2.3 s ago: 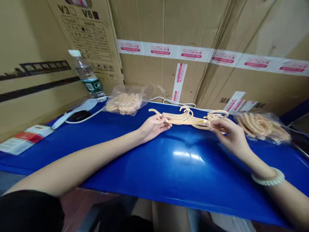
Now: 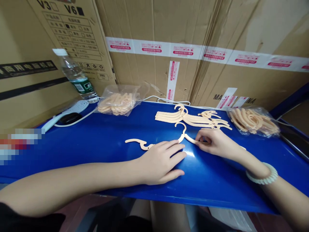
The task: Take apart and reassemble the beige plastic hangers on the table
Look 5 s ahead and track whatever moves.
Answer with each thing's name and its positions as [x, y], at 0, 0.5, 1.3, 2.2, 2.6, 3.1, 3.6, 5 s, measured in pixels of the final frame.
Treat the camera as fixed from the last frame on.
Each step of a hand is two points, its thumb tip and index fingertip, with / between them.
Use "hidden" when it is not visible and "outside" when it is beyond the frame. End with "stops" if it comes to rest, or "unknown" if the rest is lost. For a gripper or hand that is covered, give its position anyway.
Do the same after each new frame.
beige plastic hanger: [183, 136] [183, 128] stops
left hand: [184, 174]/[185, 156] [180, 163]/[183, 143] [180, 164]/[184, 151] [179, 163]/[183, 150] [180, 163]/[181, 154] [178, 155]/[173, 159] [175, 151]/[176, 158] [178, 155]/[185, 157]
right hand: [197, 143]/[197, 144] [197, 133]/[197, 132] [217, 138]/[218, 135] [216, 135]/[217, 131] [221, 120]/[222, 122] [221, 118]/[221, 119] [218, 119]/[218, 120] [203, 122]/[202, 117]

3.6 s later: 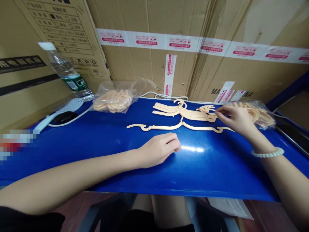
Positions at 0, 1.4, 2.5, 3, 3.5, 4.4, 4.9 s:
beige plastic hanger: [180, 113] [180, 113] [180, 113] [180, 113] [186, 108] [194, 113] [195, 116]
small beige hanger end piece: hidden [209, 111] [164, 122] [151, 113] [141, 110] [144, 112] [144, 113]
left hand: [174, 146]/[175, 153] [177, 149]/[184, 151] [178, 129]/[178, 125] [162, 111]/[162, 117] [158, 119]/[153, 113] [158, 119]/[156, 120] [158, 117]/[156, 120]
right hand: [216, 113]/[216, 115] [201, 117]/[201, 112] [185, 144]/[175, 130] [199, 121]/[196, 120] [199, 118]/[202, 119] [206, 121]/[204, 119] [206, 121]/[204, 119]

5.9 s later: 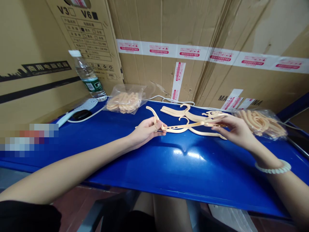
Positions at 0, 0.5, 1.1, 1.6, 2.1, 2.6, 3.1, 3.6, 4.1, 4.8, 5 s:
beige plastic hanger: [202, 122] [198, 122] [199, 110] [190, 129] stops
small beige hanger end piece: [155, 117] [149, 116] [149, 115] [149, 132] [147, 132] [147, 131] [147, 131] [148, 130] [148, 128] [149, 125] [149, 125]
left hand: [166, 122]/[163, 126] [162, 119]/[156, 123] [168, 132]/[167, 133] [175, 165]/[180, 157] [175, 163]/[179, 152] [173, 158]/[178, 148] [173, 158]/[178, 147] [173, 156]/[177, 146] [159, 131]/[161, 128] [160, 131]/[165, 125] [166, 140]/[173, 136]
right hand: [212, 128]/[210, 126] [209, 131]/[208, 130] [211, 128]/[211, 126] [206, 141]/[208, 141] [206, 139]/[206, 140] [216, 132]/[217, 130] [217, 140]/[215, 137] [217, 138]/[216, 137] [218, 138]/[217, 137] stops

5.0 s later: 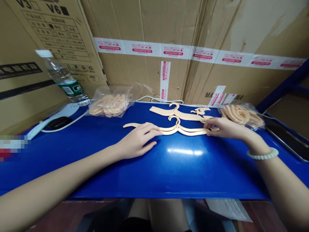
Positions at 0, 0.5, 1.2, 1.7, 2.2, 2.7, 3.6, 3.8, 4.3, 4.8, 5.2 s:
beige plastic hanger: [176, 113] [176, 113] [176, 113] [176, 113] [176, 113] [176, 113] [176, 113] [176, 113] [176, 113] [176, 113] [185, 106]
small beige hanger end piece: hidden hidden [199, 112] [199, 112] [199, 112] [198, 112] [196, 107] [174, 117] [146, 120] [138, 122] [133, 116]
left hand: [155, 141]/[163, 135] [158, 147]/[164, 143] [157, 146]/[164, 144] [157, 147]/[164, 144] [157, 146]/[164, 144] [160, 151]/[166, 153] [161, 151]/[168, 148] [162, 155]/[172, 140] [157, 131]/[148, 129] [156, 127]/[153, 123] [149, 120]/[147, 120]
right hand: [207, 133]/[206, 132] [207, 133]/[206, 132] [207, 133]/[206, 132] [206, 133]/[205, 132] [208, 119]/[206, 118] [206, 118]/[198, 113] [206, 113]/[193, 108] [189, 124]/[181, 117] [190, 126]/[182, 122] [196, 120]/[196, 121] [203, 118]/[203, 115]

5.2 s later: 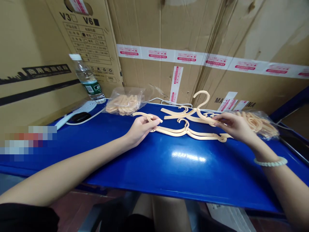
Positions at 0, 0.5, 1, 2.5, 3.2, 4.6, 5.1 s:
beige plastic hanger: [196, 110] [200, 120] [199, 123] [195, 117] [191, 123] [187, 135] [189, 134]
small beige hanger end piece: [147, 117] [148, 117] [151, 118] [148, 117] [146, 118] [145, 132] [147, 130]
left hand: [162, 121]/[159, 121] [161, 122]/[156, 124] [162, 125]/[158, 125] [158, 122]/[153, 123] [157, 128]/[153, 126] [170, 156]/[174, 154] [170, 155]/[174, 152]
right hand: [213, 123]/[212, 121] [214, 126]/[213, 124] [214, 127]/[213, 125] [215, 129]/[215, 127] [212, 129]/[211, 127] [212, 144]/[212, 145] [213, 139]/[214, 140]

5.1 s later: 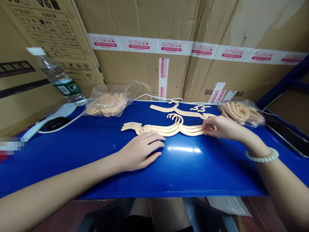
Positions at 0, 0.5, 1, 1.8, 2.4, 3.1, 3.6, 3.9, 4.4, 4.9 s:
left hand: [160, 153]/[165, 150] [155, 148]/[165, 150] [155, 142]/[159, 142] [160, 151]/[165, 150] [159, 145]/[163, 139] [158, 145]/[163, 139] [161, 156]/[169, 154] stops
right hand: [205, 131]/[205, 132] [204, 133]/[206, 133] [202, 133]/[202, 135] [183, 146]/[181, 148] [184, 146]/[181, 148] [189, 136]/[187, 139] [187, 142]/[185, 143] [187, 141]/[185, 143] [194, 127]/[191, 128] [201, 114]/[200, 110]

